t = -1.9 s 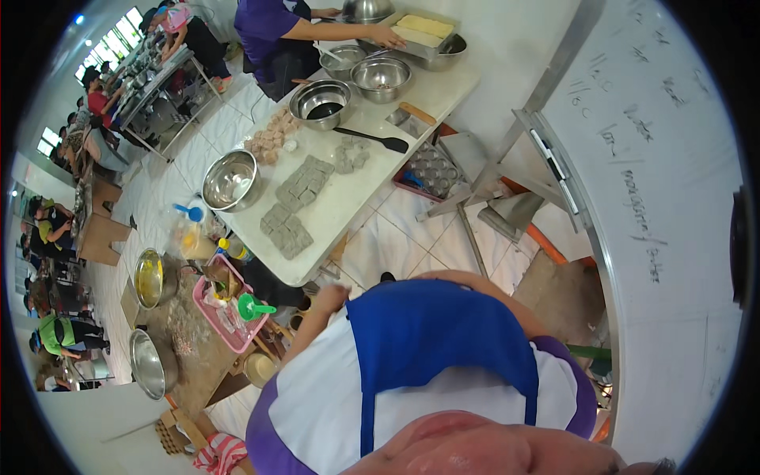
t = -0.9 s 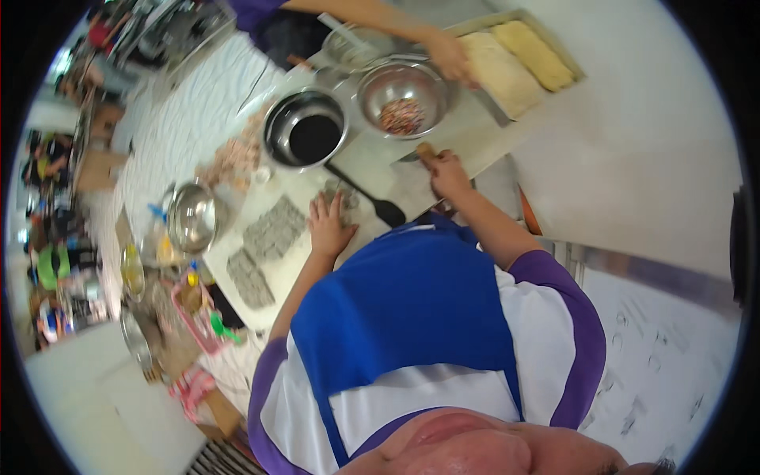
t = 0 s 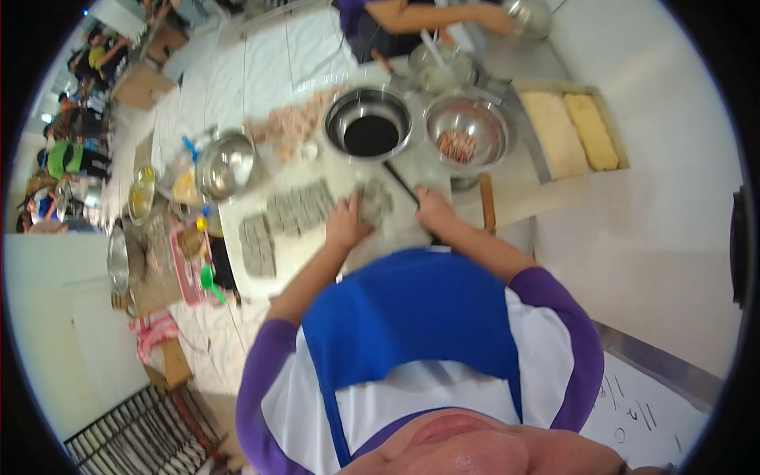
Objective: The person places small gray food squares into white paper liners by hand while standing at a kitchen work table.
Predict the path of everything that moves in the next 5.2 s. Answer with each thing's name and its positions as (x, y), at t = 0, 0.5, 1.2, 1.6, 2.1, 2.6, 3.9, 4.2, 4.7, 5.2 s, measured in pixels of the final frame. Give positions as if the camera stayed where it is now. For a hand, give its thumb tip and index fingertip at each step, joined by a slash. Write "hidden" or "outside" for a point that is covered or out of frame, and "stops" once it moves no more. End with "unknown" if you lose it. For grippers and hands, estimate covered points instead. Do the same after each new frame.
small pile of gray food squares: (373, 202) (365, 204) (362, 223) (351, 225) stops
stack of white paper liners: (309, 151) (309, 151) (309, 151) (309, 151) (307, 151) (273, 214) (286, 232) stops
left hand: (371, 231)/(357, 191) (369, 240)/(342, 194) (360, 246)/(346, 217) (305, 261)/(297, 266) (269, 278)/(264, 267) (270, 234)/(270, 216) (288, 240)/(288, 218) stops
right hand: (422, 207)/(417, 190) (388, 213)/(370, 170) (383, 223)/(368, 194) (394, 212)/(393, 208) (313, 164)/(309, 160) (287, 221)/(287, 217) (295, 237)/(294, 234) (295, 237)/(295, 233) (292, 238)/(292, 235) (290, 243)/(292, 237)

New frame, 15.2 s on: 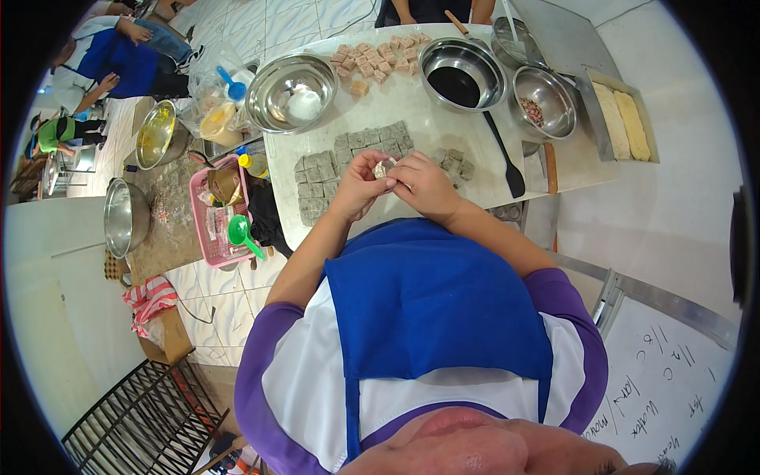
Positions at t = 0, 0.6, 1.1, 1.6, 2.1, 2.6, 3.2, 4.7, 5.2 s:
stack of white paper liners: (384, 169) (380, 171) (377, 184) (374, 197) stops
white paper liner: hidden hidden (404, 159) (388, 163) (391, 168) (380, 151) (368, 135) (340, 129) (340, 129)
white paper liner: hidden hidden hidden hidden hidden (401, 109) (390, 137) (373, 136) (372, 141)
left hand: (392, 182)/(386, 158) (383, 181)/(379, 156) (385, 190)/(384, 179) (389, 162)/(394, 150) (390, 163)/(393, 156) (387, 139)/(380, 125) (379, 157)/(375, 142) (334, 164)/(332, 156) (339, 155)/(339, 147)
right hand: (393, 187)/(391, 179) (399, 184)/(398, 178) (418, 174)/(410, 171) (420, 170)/(406, 158) (406, 178)/(404, 173) (403, 119)/(404, 116) (402, 145)/(401, 142) (379, 126)/(366, 120) (379, 144)/(370, 142)

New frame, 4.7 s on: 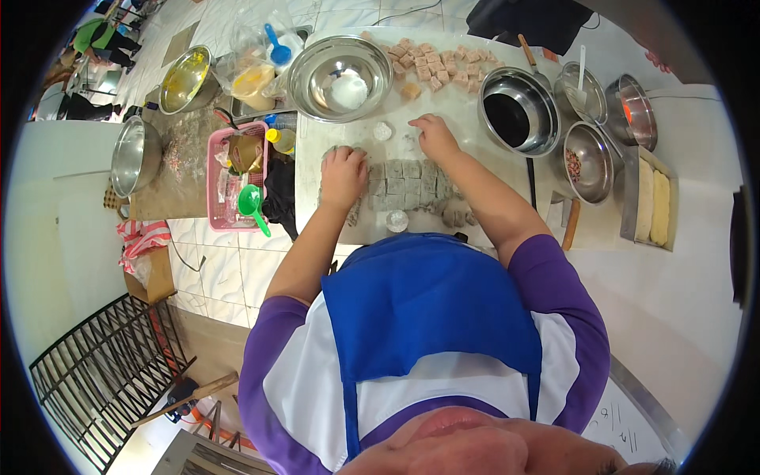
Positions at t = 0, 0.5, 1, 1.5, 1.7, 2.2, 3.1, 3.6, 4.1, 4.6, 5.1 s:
stack of white paper liners: (397, 221) (397, 221) (397, 221) (407, 186) (412, 196) (409, 203) (408, 198) (407, 193) stops
left hand: (364, 164)/(365, 154) (373, 156)/(374, 147) (385, 232)/(388, 224) (405, 193)/(403, 169) (408, 201)/(410, 171) (406, 208)/(410, 178) (405, 204)/(408, 177) (400, 197)/(408, 173) (400, 195)/(408, 171) (402, 192)/(408, 169) (402, 194)/(413, 172)
right hand: (419, 135)/(408, 124) (414, 153)/(406, 149) (418, 214)/(409, 210) (412, 196)/(413, 192) (417, 198)/(414, 194) (414, 203)/(411, 199) (412, 200)/(410, 196) stops

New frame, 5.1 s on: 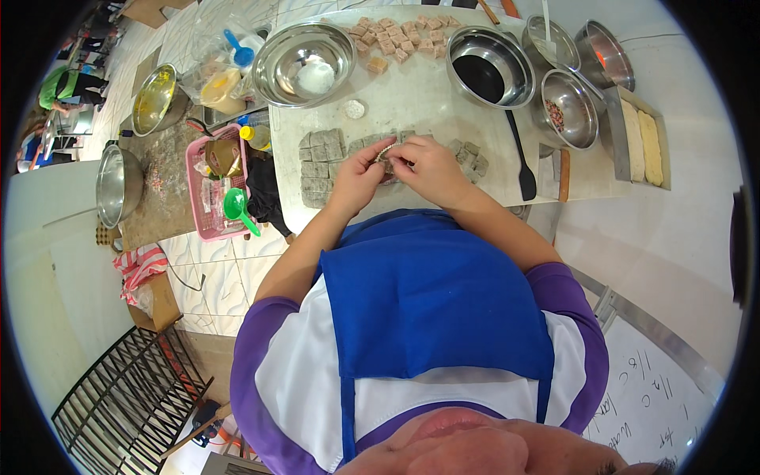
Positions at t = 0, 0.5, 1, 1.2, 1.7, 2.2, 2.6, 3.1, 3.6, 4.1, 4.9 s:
left hand: (384, 164)/(393, 142) (391, 164)/(396, 143) (394, 159)/(391, 136) (397, 159)/(394, 134) (392, 152)/(388, 130) (388, 151)/(385, 130) (393, 153)/(390, 133) (391, 158)/(390, 139) (400, 161)/(400, 141) (388, 164)/(386, 141) (379, 145)/(385, 135)

